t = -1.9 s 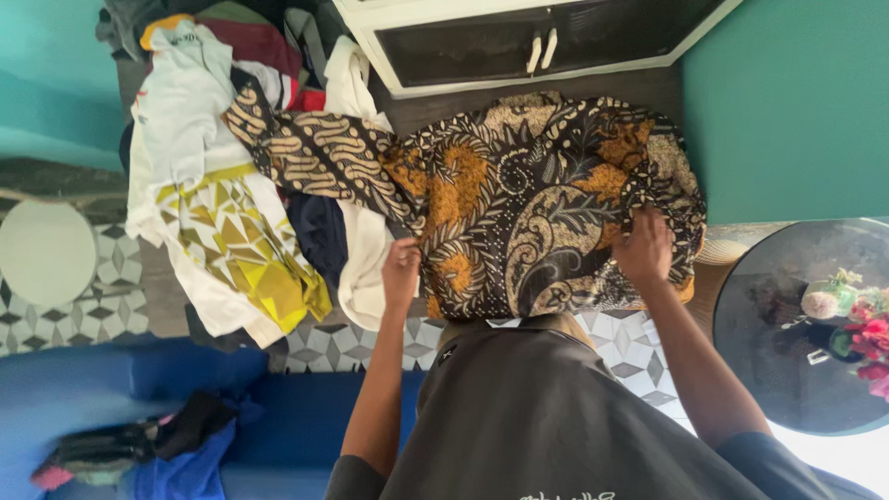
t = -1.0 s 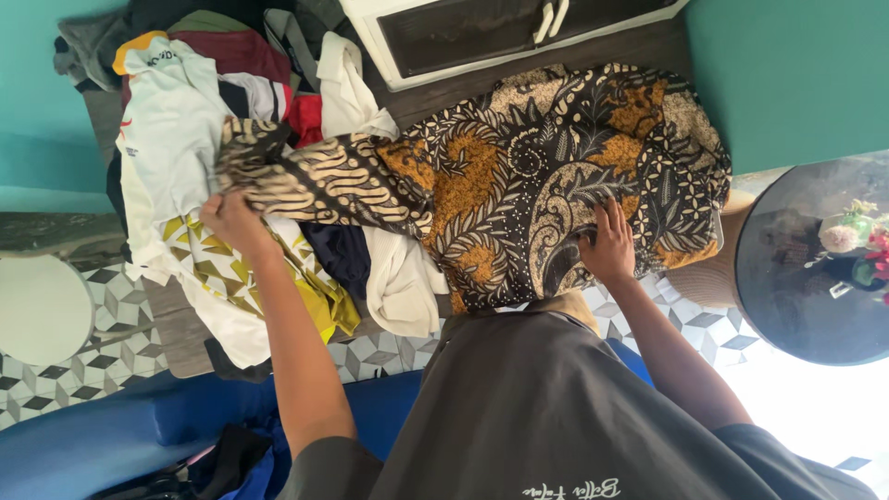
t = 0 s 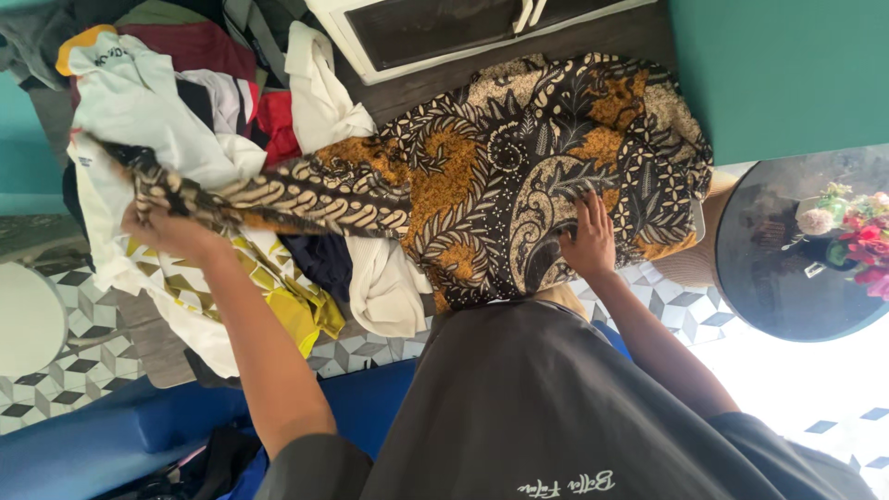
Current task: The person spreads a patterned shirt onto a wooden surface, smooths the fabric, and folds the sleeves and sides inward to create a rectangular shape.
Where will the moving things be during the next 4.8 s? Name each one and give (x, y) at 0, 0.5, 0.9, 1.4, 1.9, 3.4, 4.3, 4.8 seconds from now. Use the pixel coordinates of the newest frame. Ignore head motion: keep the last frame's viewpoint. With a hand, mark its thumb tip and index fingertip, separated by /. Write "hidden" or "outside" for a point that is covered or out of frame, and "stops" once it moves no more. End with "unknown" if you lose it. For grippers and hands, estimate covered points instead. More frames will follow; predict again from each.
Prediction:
left hand: (148, 203)/(133, 199) (469, 174)/(459, 149) (485, 127)/(472, 99) (448, 170)/(419, 155) (538, 198)/(528, 167) (546, 290)/(527, 263) (476, 303)/(447, 285) (476, 295)/(446, 276)
right hand: (566, 233)/(581, 196) (553, 165)/(561, 133) (540, 118)/(542, 87) (569, 140)/(573, 115) (542, 208)/(538, 174) (553, 289)/(549, 260) (639, 260)/(650, 227) (632, 249)/(649, 213)

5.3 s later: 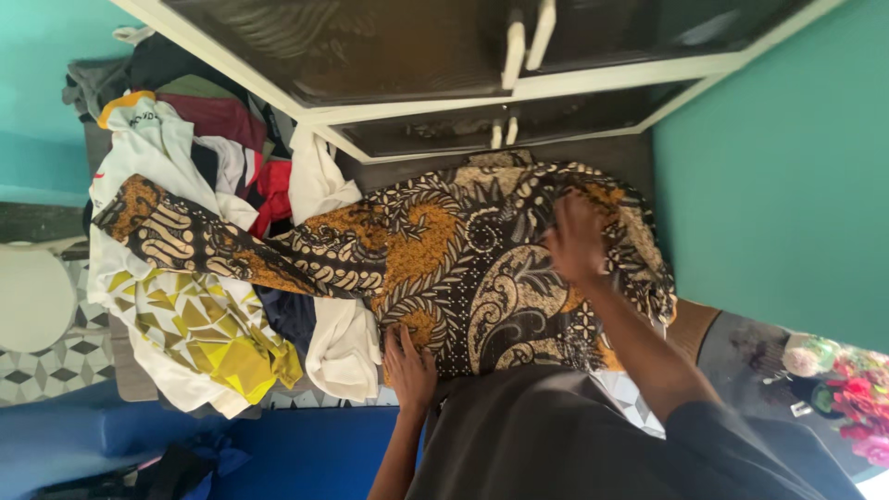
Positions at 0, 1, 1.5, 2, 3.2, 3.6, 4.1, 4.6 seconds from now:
left hand: (425, 348)/(400, 324) (480, 222)/(480, 195) (422, 210)/(399, 182) (433, 274)/(416, 244) (481, 348)/(469, 317) (443, 346)/(430, 319) stops
right hand: (548, 230)/(564, 201) (493, 245)/(499, 214) (558, 202)/(578, 173) (577, 272)/(581, 243) (514, 352)/(518, 318) (669, 338)/(684, 322) (685, 315)/(686, 319) (666, 341)/(675, 325)

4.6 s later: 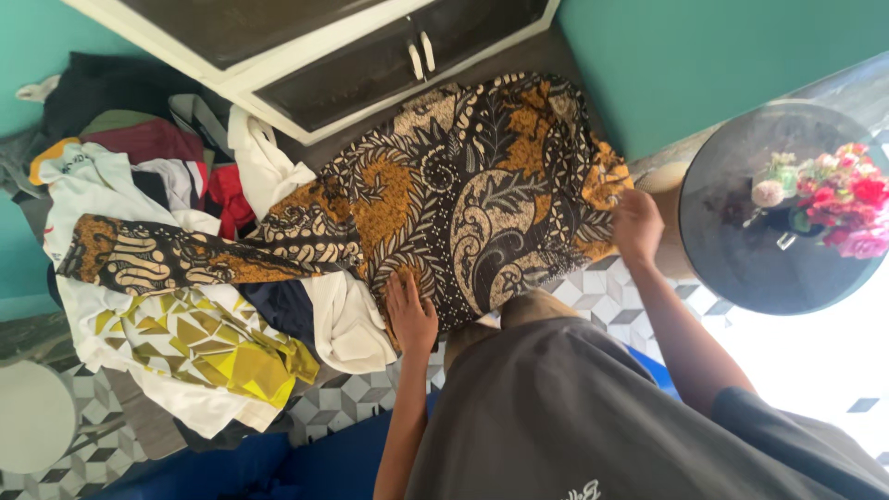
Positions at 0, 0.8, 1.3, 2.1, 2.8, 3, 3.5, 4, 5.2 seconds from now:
left hand: (425, 298)/(406, 271) (583, 237)/(578, 221) (605, 232)/(595, 236) (573, 220)/(580, 217) (545, 229)/(535, 234) (443, 227)/(444, 226) (399, 253)/(387, 258) (501, 151)/(479, 142) (487, 183)/(471, 177)
right hand: (623, 208)/(625, 191) (651, 197)/(634, 226) (666, 196)/(661, 199) (653, 204)/(645, 204) (558, 286)/(554, 267) (561, 233)/(557, 214) (577, 235)/(578, 218) (589, 207)/(573, 208) (558, 222)/(547, 216)

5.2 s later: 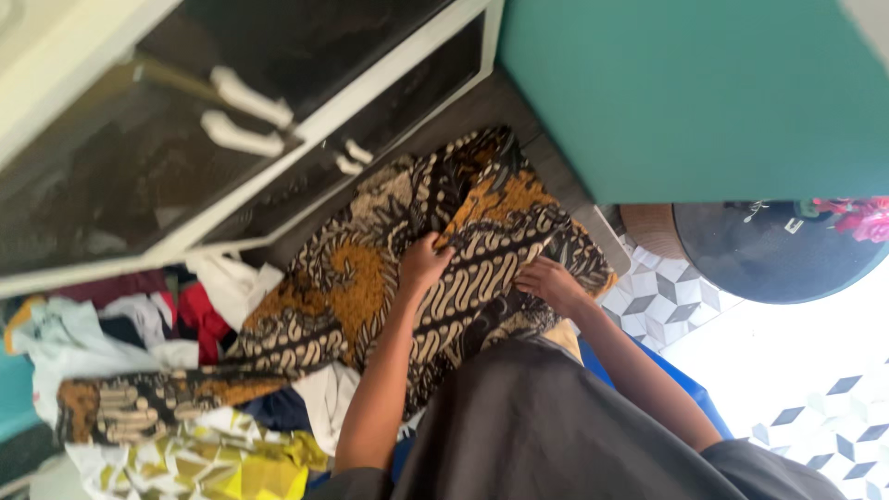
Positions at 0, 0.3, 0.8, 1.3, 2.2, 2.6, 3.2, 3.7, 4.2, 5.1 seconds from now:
left hand: (453, 246)/(437, 235) (406, 296)/(395, 302) (384, 349)/(374, 346) (417, 302)/(422, 307) (480, 248)/(464, 221) (465, 251)/(452, 224) (342, 267)/(312, 250) (474, 273)/(459, 244) (388, 298)/(363, 277) (424, 352)/(395, 338)
right hand: (535, 264)/(524, 255) (500, 302)/(493, 302) (482, 306)/(480, 313) (437, 346)/(439, 300) (471, 244)/(475, 208) (497, 214)/(514, 175) (501, 202)/(517, 164) (484, 276)/(492, 241) (545, 278)/(558, 241) (530, 294)/(535, 258)

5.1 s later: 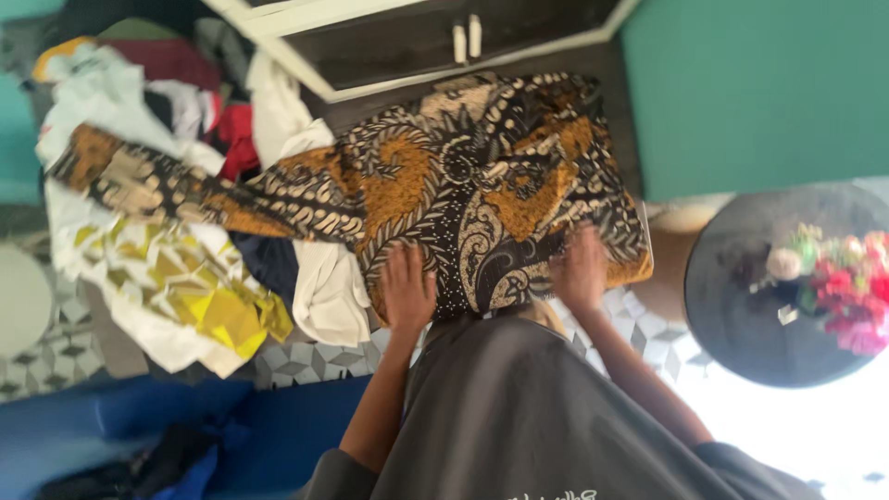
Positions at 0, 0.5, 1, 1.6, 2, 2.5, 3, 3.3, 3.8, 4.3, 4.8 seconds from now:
black and orange batik shirt: (469, 197) (469, 197) (469, 197) (433, 185) (438, 175) (431, 175) (441, 174) (467, 173) (469, 178) (470, 179) (461, 175)
left hand: (431, 270)/(412, 243) (435, 273)/(418, 246) (426, 273)/(413, 242) (241, 160)/(182, 157) (216, 166)/(156, 142) (209, 158)/(154, 127) (361, 204)/(364, 173) (349, 217)/(347, 194) (325, 224)/(312, 197) (325, 214)/(302, 190) (349, 212)/(328, 184)
right hand: (556, 259)/(579, 224) (518, 270)/(517, 239) (466, 260)/(467, 228) (462, 234)/(472, 222) (459, 231)/(467, 230) (459, 234)/(466, 233) (462, 233)/(469, 232) (462, 217)/(467, 215) (462, 199)/(480, 187) (462, 195)/(473, 190) (490, 181)/(492, 185)

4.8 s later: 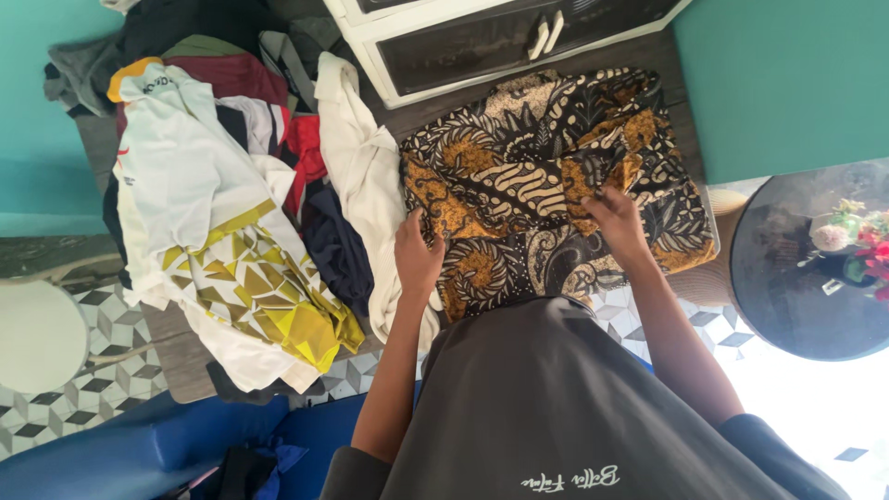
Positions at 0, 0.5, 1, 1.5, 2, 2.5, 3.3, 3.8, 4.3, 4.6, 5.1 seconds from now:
black and orange batik shirt: (547, 192) (555, 190) (558, 191) (548, 192) (548, 192) (548, 192) (548, 199) (567, 191) (557, 191) (553, 198) (574, 183)
left hand: (439, 235)/(418, 209) (455, 249)/(429, 214) (436, 242)/(431, 230) (459, 180)/(436, 154) (516, 185)/(499, 161) (448, 158)/(436, 129) (467, 190)/(449, 163) (474, 216)/(457, 188) (473, 235)/(455, 204) (528, 239)/(511, 208) (606, 216)/(583, 182)
right hand: (587, 198)/(586, 202) (647, 219)/(681, 201) (595, 238)/(609, 218) (573, 190)/(599, 164) (582, 184)/(606, 153) (586, 188)/(608, 157) (528, 203)/(525, 179) (614, 195)/(633, 163) (656, 201)/(684, 187) (653, 205)/(663, 209) (587, 208)/(589, 213)

